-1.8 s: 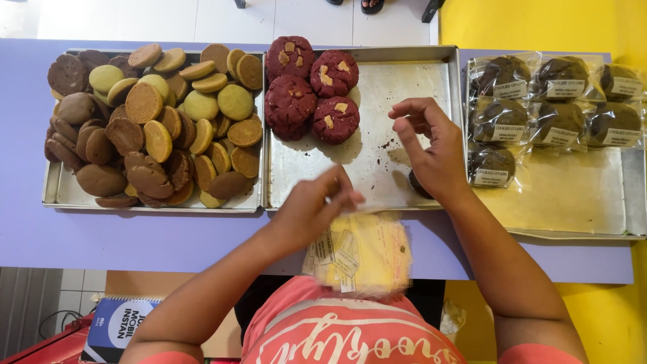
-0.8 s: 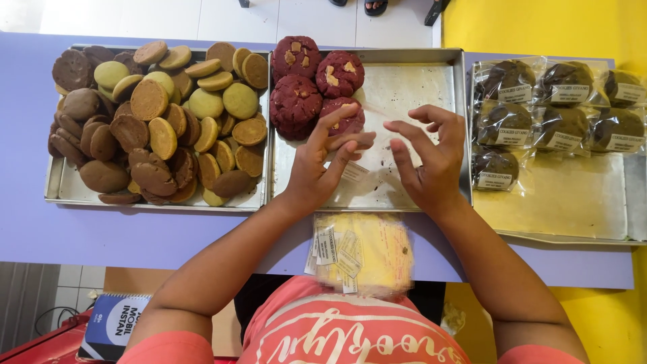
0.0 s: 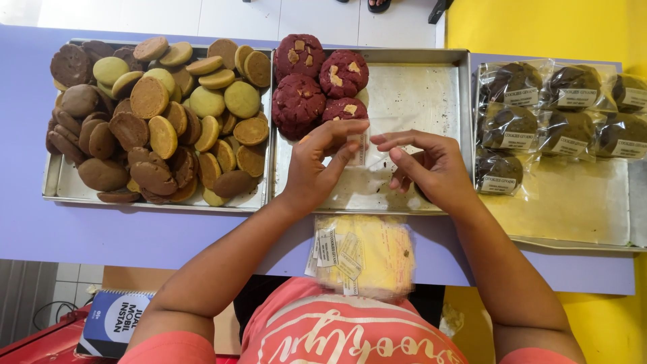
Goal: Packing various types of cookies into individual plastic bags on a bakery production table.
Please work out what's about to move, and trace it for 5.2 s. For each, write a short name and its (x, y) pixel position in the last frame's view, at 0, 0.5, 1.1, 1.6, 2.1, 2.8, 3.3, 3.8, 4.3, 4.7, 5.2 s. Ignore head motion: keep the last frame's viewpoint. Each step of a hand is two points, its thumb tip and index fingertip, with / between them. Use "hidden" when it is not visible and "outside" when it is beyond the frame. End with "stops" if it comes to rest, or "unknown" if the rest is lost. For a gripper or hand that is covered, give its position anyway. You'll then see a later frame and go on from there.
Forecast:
red velvet cookie with tan chunks: (345, 111) (345, 111) (345, 111) (345, 111) (345, 111) (345, 111) (341, 119) (345, 124) (402, 128) (437, 109) (456, 102)
clear plastic bag with white label: (376, 152) (380, 148) (385, 151) (386, 148) (386, 150) (380, 138) (275, 59) (290, 65) (329, 89) (360, 122) (359, 125)
left hand: (356, 141)/(362, 132) (367, 160)/(374, 110) (369, 168)/(378, 115) (371, 171)/(380, 118) (367, 159)/(383, 123) (366, 151)/(372, 137) (247, 86)/(246, 66) (260, 91)/(263, 69) (307, 107)/(308, 88) (335, 125)/(339, 104) (343, 128)/(347, 107)
right hand: (393, 149)/(382, 148) (395, 155)/(381, 140) (390, 169)/(374, 152) (390, 169)/(374, 147) (387, 169)/(372, 147) (394, 149)/(380, 145) (333, 139)/(358, 97) (330, 144)/(345, 107) (385, 126)/(392, 115) (444, 110)/(445, 100) (472, 113)/(468, 98)

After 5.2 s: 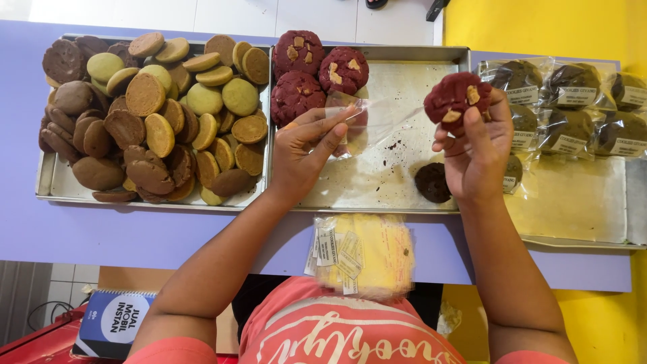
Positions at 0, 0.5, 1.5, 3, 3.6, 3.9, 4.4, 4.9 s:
red velvet cookie with tan chunks: (457, 101) (443, 98) (447, 110) (408, 132) (400, 136) (387, 140) (383, 146) (381, 148)
clear plastic bag with white label: (360, 124) (358, 119) (359, 121) (376, 130) (381, 133) (379, 138) (379, 144) (379, 148)
left hand: (343, 127)/(348, 105) (337, 122)/(341, 101) (347, 129)/(345, 97) (359, 148)/(361, 113) (367, 155)/(370, 105) (369, 159)/(368, 105) (354, 140)/(369, 102) (356, 149)/(371, 107)
right hand: (472, 112)/(468, 97) (489, 99)/(453, 98) (454, 116)/(480, 90) (410, 136)/(433, 108) (407, 137)/(422, 113) (402, 140)/(412, 123) (403, 145)/(410, 129) (402, 144)/(418, 125)

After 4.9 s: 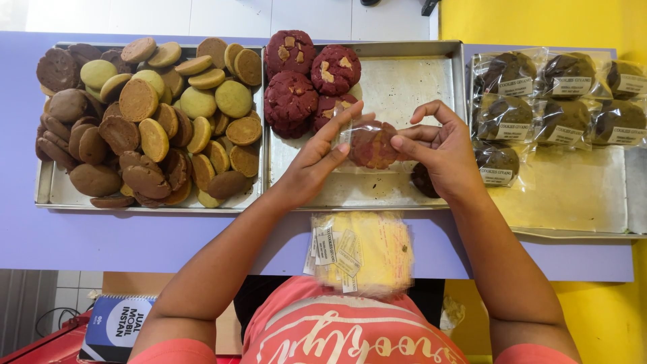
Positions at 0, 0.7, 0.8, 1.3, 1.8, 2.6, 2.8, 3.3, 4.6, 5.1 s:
red velvet cookie with tan chunks: (374, 145) (375, 152) (374, 152) (370, 146) (371, 141) (370, 141) (371, 142) (370, 141) (360, 160) (376, 144)
clear plastic bag with white label: (373, 145) (377, 152) (377, 152) (373, 146) (374, 144) (373, 144) (374, 144) (374, 143) (380, 165) (378, 145)
left hand: (348, 146)/(362, 103) (346, 163)/(370, 112) (348, 164)/(371, 113) (352, 148)/(335, 87) (350, 139)/(375, 124) (344, 133)/(363, 126) (343, 131)/(362, 124) (346, 133)/(365, 126) (350, 149)/(371, 126) (342, 135)/(376, 137)
right hand: (396, 140)/(411, 121) (393, 142)/(411, 109) (393, 141)/(411, 106) (391, 135)/(410, 106) (395, 133)/(418, 105) (393, 133)/(421, 103) (395, 135)/(425, 103) (393, 137)/(428, 104) (389, 156)/(391, 126) (406, 129)/(410, 126)

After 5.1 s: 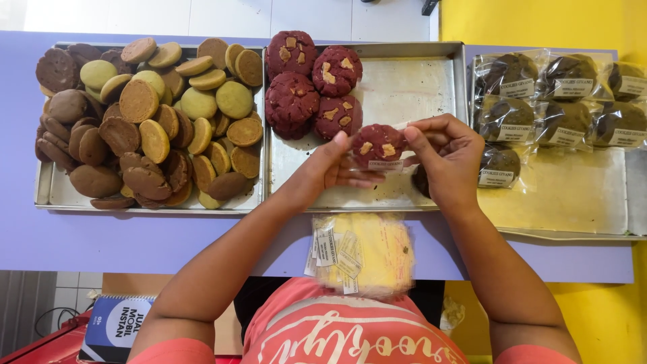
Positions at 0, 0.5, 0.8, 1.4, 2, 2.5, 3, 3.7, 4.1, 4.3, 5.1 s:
red velvet cookie with tan chunks: (378, 147) (366, 153) (367, 152) (370, 154) (365, 149) (365, 148) (366, 160) (367, 153) (415, 160) (587, 154) (546, 170)
clear plastic bag with white label: (380, 148) (368, 143) (369, 140) (371, 142) (369, 140) (367, 146) (370, 161) (369, 155) (417, 160) (589, 157) (549, 172)
left hand: (345, 137)/(379, 139) (347, 133)/(363, 130) (348, 134)/(355, 123) (354, 143)/(359, 128) (345, 141)/(353, 130) (342, 138)/(351, 139) (339, 138)/(347, 135) (370, 163)/(363, 150) (376, 171)/(377, 150) (369, 164)/(373, 155) (374, 173)/(378, 166)
right hand: (409, 131)/(413, 128) (396, 137)/(406, 129) (405, 133)/(421, 127) (395, 143)/(397, 134) (390, 142)/(400, 130) (388, 137)/(394, 136) (394, 135)/(405, 146) (373, 160)/(393, 114) (426, 160)/(434, 125) (597, 161)/(591, 136) (565, 159)/(617, 153)

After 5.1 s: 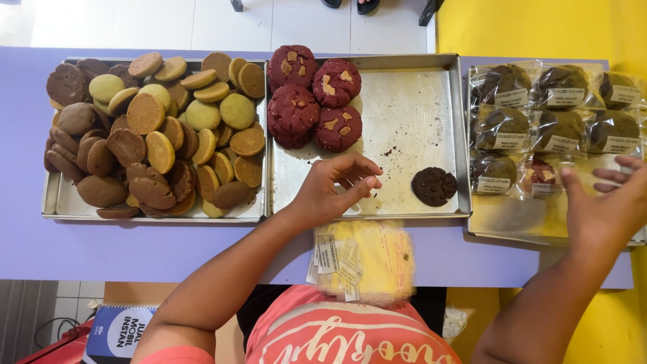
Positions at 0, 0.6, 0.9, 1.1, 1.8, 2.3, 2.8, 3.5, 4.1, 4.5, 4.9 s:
clear plastic bag with white label: hidden hidden hidden hidden (332, 254) (375, 174) (389, 152) (374, 195) (378, 190) (378, 182) (367, 155)
left hand: (374, 181)/(377, 175) (360, 161)/(366, 159) (359, 161)/(365, 158) (358, 160)/(364, 158) (357, 160)/(363, 157) (318, 144)/(364, 142) (358, 162)/(348, 117) (380, 235)/(371, 200) (372, 224)/(349, 215) (369, 197)/(356, 203) (331, 154)/(334, 154)
right hand: (561, 167)/(611, 160) (371, 254)/(320, 247) (360, 247)/(327, 247) (361, 251)/(327, 252) (337, 247)/(344, 257) (392, 163)/(390, 155) (418, 148)/(430, 103) (391, 200)/(388, 197) (393, 175)/(389, 172) (394, 159)/(391, 163) (401, 152)/(410, 115)

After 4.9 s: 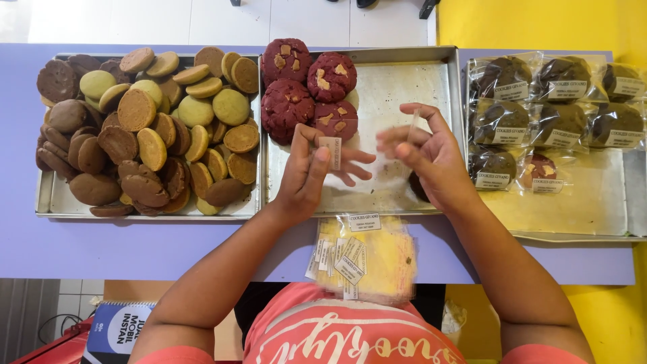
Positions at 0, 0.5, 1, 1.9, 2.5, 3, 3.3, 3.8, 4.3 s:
clear plastic bag with white label: (361, 150) (369, 149) (364, 156) (366, 153) (378, 153) (380, 150) (379, 150) (372, 151) (379, 144)
left hand: (323, 149)/(327, 149) (337, 148)/(354, 137) (355, 163)/(367, 134) (352, 158)/(363, 119) (359, 162)/(381, 137) (367, 167)/(384, 136) (361, 167)/(376, 132) (358, 163)/(363, 117) (360, 171)/(360, 118)
right hand: (396, 146)/(406, 108) (409, 134)/(404, 134) (396, 155)/(429, 98) (407, 140)/(405, 130) (389, 147)/(397, 116) (378, 163)/(383, 145) (382, 157)/(384, 151) (376, 174)/(378, 153) (386, 159)/(373, 156)

